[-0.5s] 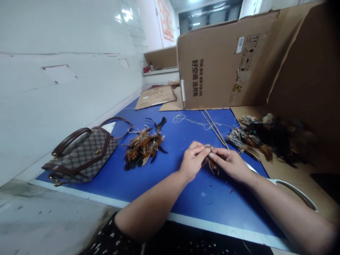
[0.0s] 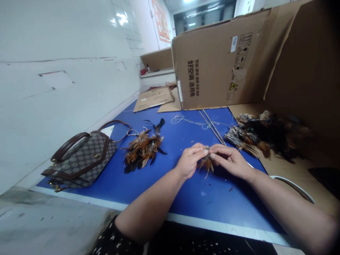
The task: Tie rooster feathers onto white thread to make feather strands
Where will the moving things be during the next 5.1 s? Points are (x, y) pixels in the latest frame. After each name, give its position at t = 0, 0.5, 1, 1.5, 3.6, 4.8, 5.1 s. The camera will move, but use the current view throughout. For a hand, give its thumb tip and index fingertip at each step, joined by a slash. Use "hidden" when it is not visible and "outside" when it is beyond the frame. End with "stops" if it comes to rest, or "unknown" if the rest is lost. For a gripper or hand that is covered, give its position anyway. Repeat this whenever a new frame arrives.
small brown feather bundle: (207, 160) (206, 167) (204, 160) (204, 162) (206, 161) (204, 156) (204, 157)
left hand: (209, 152)/(211, 153) (214, 160)/(214, 163) (210, 153)/(210, 158) (210, 152)/(210, 158) (212, 153)/(213, 157) (209, 149)/(210, 153) (209, 149)/(210, 153)
right hand: (212, 155)/(209, 156) (214, 156)/(209, 155) (213, 152)/(208, 149) (211, 155)/(204, 148) (244, 120)/(240, 120) (241, 121)/(243, 124) (255, 95)/(254, 99)

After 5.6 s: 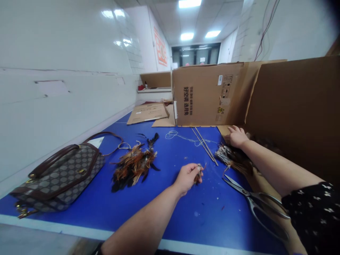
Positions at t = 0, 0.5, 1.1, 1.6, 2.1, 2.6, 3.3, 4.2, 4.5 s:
small brown feather bundle: (198, 174) (197, 174) (187, 160) (165, 150) (131, 146) (140, 146) (172, 160) (159, 151) (160, 152)
large pile of dark rooster feathers: (238, 156) (238, 156) (238, 156) (238, 156) (238, 154) (247, 152) (238, 153) (246, 149) (243, 149)
white tying thread: hidden hidden (198, 139) (182, 141) (174, 153) (176, 156) (176, 170) (181, 163) (182, 164)
left hand: (202, 167)/(202, 170) (201, 166)/(202, 170) (189, 155)/(190, 151) (165, 144)/(166, 145) (126, 142)/(126, 141) (136, 140)/(136, 140) (174, 155)/(177, 157) (161, 147)/(161, 148) (161, 148)/(162, 149)
right hand: (229, 140)/(225, 139) (232, 124)/(231, 126) (199, 139)/(199, 142) (195, 138)/(195, 138) (215, 160)/(211, 141) (235, 151)/(228, 141) (178, 166)/(174, 156) (213, 143)/(222, 136) (223, 143)/(225, 138)

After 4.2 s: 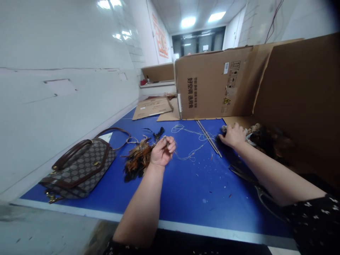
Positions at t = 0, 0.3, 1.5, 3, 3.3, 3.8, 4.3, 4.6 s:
small brown feather bundle: (166, 144) (167, 144) (175, 149) (203, 161) (204, 163) (201, 158) (199, 159) (206, 169)
large pile of dark rooster feathers: (254, 140) (251, 140) hidden (263, 141) stops
white tying thread: (189, 154) (190, 155) (194, 156) (202, 145) (203, 146) (207, 144) (205, 146) (200, 150)
left hand: (168, 139)/(168, 141) (169, 140)/(169, 142) (177, 144)/(178, 146) (206, 155)/(208, 157) (208, 157)/(211, 156) (202, 151)/(202, 151) (202, 151)/(204, 153) (212, 160)/(211, 166)
right hand: (219, 134)/(228, 127) (230, 135)/(232, 130) unknown

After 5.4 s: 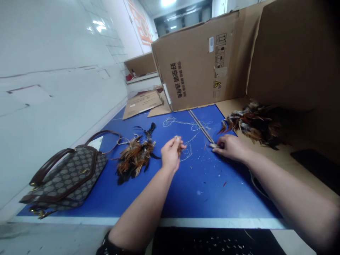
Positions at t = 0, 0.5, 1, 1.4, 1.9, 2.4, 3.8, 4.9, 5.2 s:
small brown feather bundle: (178, 145) (176, 144) (183, 148) (194, 151) (200, 159) (196, 158) (164, 138) (178, 150) (184, 154)
white tying thread: (188, 150) (187, 151) (189, 151) (189, 140) (186, 146) (187, 142) (183, 150) (189, 150) (195, 157)
pale cream feather tuft: (214, 146) (230, 131) hidden hidden hidden hidden hidden hidden hidden
left hand: (180, 138)/(180, 138) (178, 138)/(178, 137) (184, 140)/(185, 141) (198, 149)/(200, 149) (204, 153)/(204, 159) (202, 150)/(203, 153) (166, 133)/(168, 133) (184, 141)/(186, 142) (191, 147)/(192, 150)
right hand: (215, 147)/(219, 147) (231, 131)/(229, 132) (232, 145)/(230, 147) (210, 151)/(205, 152) (207, 154)/(203, 153) (208, 153)/(199, 148) (200, 140)/(198, 141) (195, 152)/(195, 154) (200, 144)/(192, 142)

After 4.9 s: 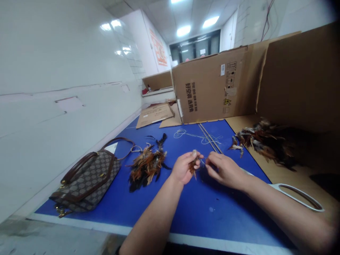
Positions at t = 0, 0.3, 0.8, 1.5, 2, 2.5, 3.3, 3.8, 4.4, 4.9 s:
small brown feather bundle: (193, 162) (199, 167) (199, 167) (203, 176) (203, 165) (203, 168) (203, 167) (206, 171) (218, 180) (205, 162)
white tying thread: (203, 163) (210, 171) (213, 169) (219, 181) (215, 175) (215, 176) (219, 172) (220, 165) (221, 169) (208, 169)
left hand: (199, 154)/(200, 155) (206, 161)/(206, 164) (207, 161)/(207, 163) (213, 170)/(212, 174) (208, 160)/(209, 162) (210, 162)/(209, 168) (209, 161)/(210, 163) (213, 168)/(212, 170) (223, 180)/(225, 182) (207, 158)/(207, 163)
right hand: (209, 166)/(208, 167) (214, 158)/(206, 156) (213, 159)/(214, 165) (211, 165)/(211, 169) (213, 161)/(205, 154) (212, 165)/(204, 156) (215, 158)/(212, 152) (220, 154)/(217, 151) (214, 159)/(212, 160) (209, 169)/(211, 174)

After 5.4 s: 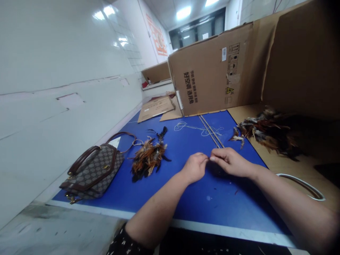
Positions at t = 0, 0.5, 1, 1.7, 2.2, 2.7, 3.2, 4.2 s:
small brown feather bundle: (206, 160) (204, 152) (205, 155) (205, 154) (203, 152) (202, 156) (202, 157) (208, 158)
white tying thread: (210, 161) (206, 157) (206, 159) (209, 153) (207, 153) (206, 158) (207, 159) (216, 168)
left hand: (209, 161)/(212, 166) (205, 151)/(207, 153) (205, 152)/(206, 156) (206, 151)/(208, 154) (204, 148)/(207, 149) (204, 149)/(205, 150) (204, 149)/(205, 151) (210, 154)/(210, 153)
right hand: (210, 159)/(217, 166) (206, 156)/(212, 164) (204, 161)/(208, 168) (210, 151)/(212, 155) (209, 155)/(209, 154) (206, 157)/(206, 162) (206, 157)/(208, 159) (212, 153)/(214, 156)

